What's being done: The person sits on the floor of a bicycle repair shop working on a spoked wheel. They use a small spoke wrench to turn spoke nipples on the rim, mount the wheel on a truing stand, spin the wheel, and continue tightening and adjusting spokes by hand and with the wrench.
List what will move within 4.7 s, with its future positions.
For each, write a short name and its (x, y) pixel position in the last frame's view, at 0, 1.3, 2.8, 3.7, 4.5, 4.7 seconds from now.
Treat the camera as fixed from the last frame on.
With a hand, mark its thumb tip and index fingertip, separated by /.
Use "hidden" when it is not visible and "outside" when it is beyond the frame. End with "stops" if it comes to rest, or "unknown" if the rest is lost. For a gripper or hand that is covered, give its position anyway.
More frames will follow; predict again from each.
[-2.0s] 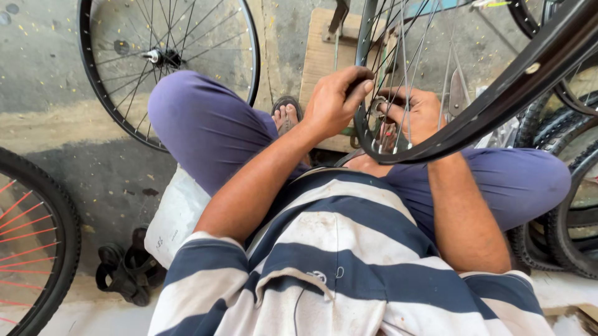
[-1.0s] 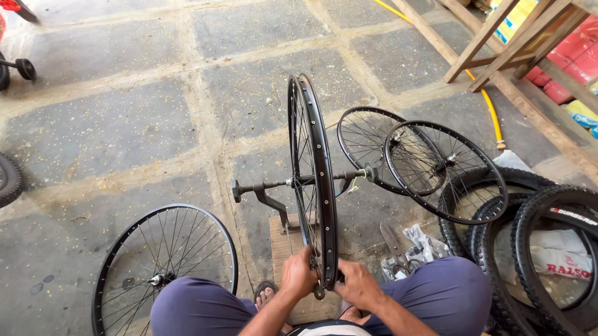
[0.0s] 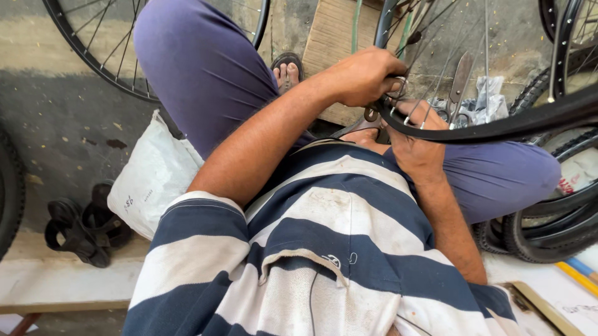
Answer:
black spoked bicycle wheel: (477, 61) (452, 54) (445, 58) (509, 54) (479, 66) (478, 62)
small round metal spoke wrench: (397, 89) (382, 90) (372, 67) (386, 60) (377, 59) (374, 58)
left hand: (397, 86)/(393, 80) (381, 47)/(386, 34) (370, 85)/(370, 56) (427, 139)/(423, 95) (386, 136)/(387, 115) (383, 135)/(386, 114)
right hand: (383, 117)/(395, 109) (384, 98)/(391, 83) (380, 67)/(383, 53) (390, 63)/(391, 49) (366, 69)/(375, 60) (373, 68)/(373, 49)

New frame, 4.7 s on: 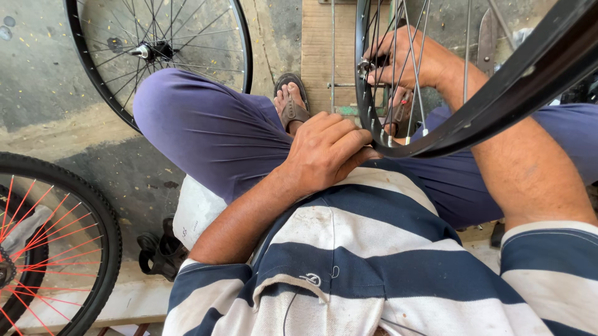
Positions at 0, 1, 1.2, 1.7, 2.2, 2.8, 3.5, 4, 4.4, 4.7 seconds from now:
black spoked bicycle wheel: (458, 61) (458, 57) (458, 57) (458, 57) (465, 53) (453, 46) (446, 45) (444, 57) (453, 57) (454, 57)
small round metal spoke wrench: (367, 67) (405, 54) (408, 61) (409, 59) (401, 62) (380, 80) (395, 88) (362, 71) (392, 58) (409, 55)
left hand: (373, 157)/(368, 137) (365, 139)/(365, 115) (365, 142)/(367, 121) (362, 140)/(368, 117) (378, 148)/(377, 126) (378, 59)/(377, 49) (386, 95)/(369, 70) (359, 59)/(352, 41) (416, 153)/(403, 122) (361, 128)/(363, 109)
right hand: (367, 78)/(364, 58) (414, 53)/(415, 41) (416, 60)/(420, 49) (418, 58)/(422, 46) (409, 60)/(408, 49) (378, 86)/(383, 71) (398, 85)/(403, 71) (362, 68)/(360, 57) (398, 58)/(398, 45) (415, 53)/(417, 42)

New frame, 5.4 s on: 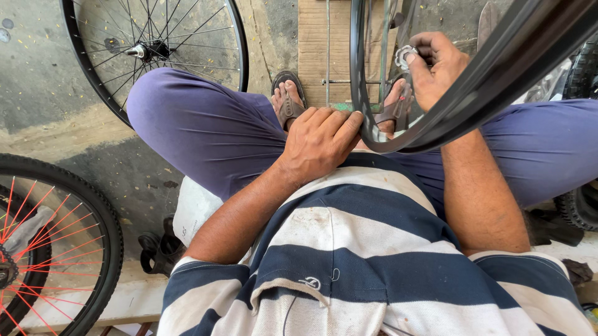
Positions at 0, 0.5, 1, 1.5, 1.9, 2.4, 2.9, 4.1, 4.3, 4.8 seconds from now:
black spoked bicycle wheel: (453, 61) (449, 60) (457, 58) (457, 59) (458, 61) (459, 61) (459, 61) (477, 40) (493, 13) (500, 10)
small round metal spoke wrench: (406, 57) (403, 58) (400, 73) (399, 78) (403, 72) (404, 71) (404, 70) (400, 52) (389, 53) (388, 61)
left hand: (360, 134)/(361, 113) (360, 135)/(360, 112) (363, 132)/(364, 110) (372, 140)/(368, 112) (392, 158)/(382, 128) (366, 135)/(366, 113) (364, 133)/(369, 113) (366, 36)/(362, 23) (386, 30)/(383, 20) (386, 41)/(385, 32)
right hand: (411, 55)/(414, 42) (408, 55)/(414, 42) (403, 76)/(399, 72) (403, 65)/(397, 81) (408, 56)/(405, 72) (411, 55)/(409, 70) (410, 55)/(407, 69) (407, 56)/(404, 39) (393, 54)/(387, 39) (386, 70)/(383, 61)

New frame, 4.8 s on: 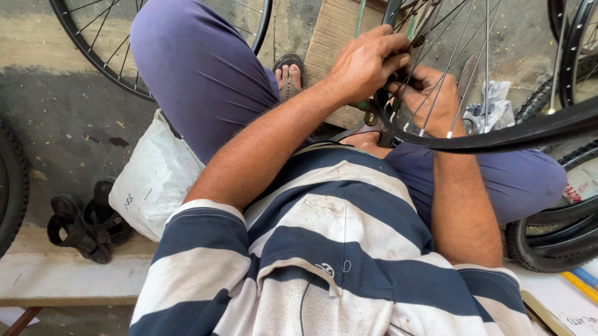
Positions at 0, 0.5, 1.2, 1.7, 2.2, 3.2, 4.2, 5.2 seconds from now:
black spoked bicycle wheel: (481, 65) (475, 64) (463, 65) (478, 75) outside stops
small round metal spoke wrench: (397, 77) (395, 90) (381, 68) (405, 63) (411, 67) (409, 78) (410, 82) hidden
left hand: (404, 58)/(403, 50) (392, 89)/(389, 72) (384, 66)/(377, 46) (437, 148)/(442, 120) (346, 103)/(343, 88) (362, 42)/(360, 41) (361, 27)/(343, 22) (316, 49)/(319, 57)
right hand: (394, 84)/(393, 75) (391, 98)/(401, 78) (379, 80)/(378, 60) (412, 67)/(415, 54) (415, 67)/(420, 56) (405, 61)/(394, 72) (390, 86)/(403, 59) (349, 104)/(378, 55)

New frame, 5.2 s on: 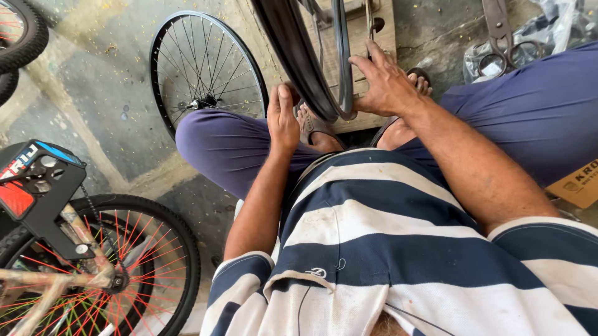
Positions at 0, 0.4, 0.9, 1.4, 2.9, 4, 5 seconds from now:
black spoked bicycle wheel: (308, 47) (308, 47) outside outside outside stops
left hand: (284, 88)/(297, 90) (284, 102)/(287, 82) (358, 43)/outside (360, 54)/outside outside outside outside
right hand: (344, 109)/(351, 56) (344, 108)/(350, 54) (370, 92)/(368, 35) outside outside outside outside

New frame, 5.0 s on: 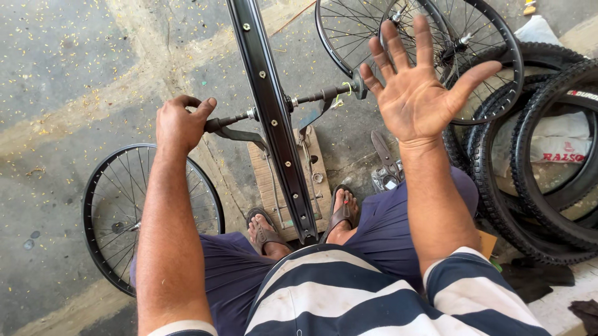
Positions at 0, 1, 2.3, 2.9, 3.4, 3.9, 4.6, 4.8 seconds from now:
left hand: (213, 101)/(197, 106) (435, 300)/(429, 248) (432, 315)/(419, 257) (431, 315)/(416, 256) (431, 317)/(417, 258) (423, 303)/(407, 252) (320, 243)/(280, 225) (338, 220)/(286, 184)
right hand: (495, 71)/(419, 26) (547, 241)/(437, 154) (535, 263)/(426, 186) (524, 253)/(419, 186) (526, 253)/(421, 190) (516, 260)/(403, 193) (382, 78)/(369, 79) (360, 81)/(351, 76)

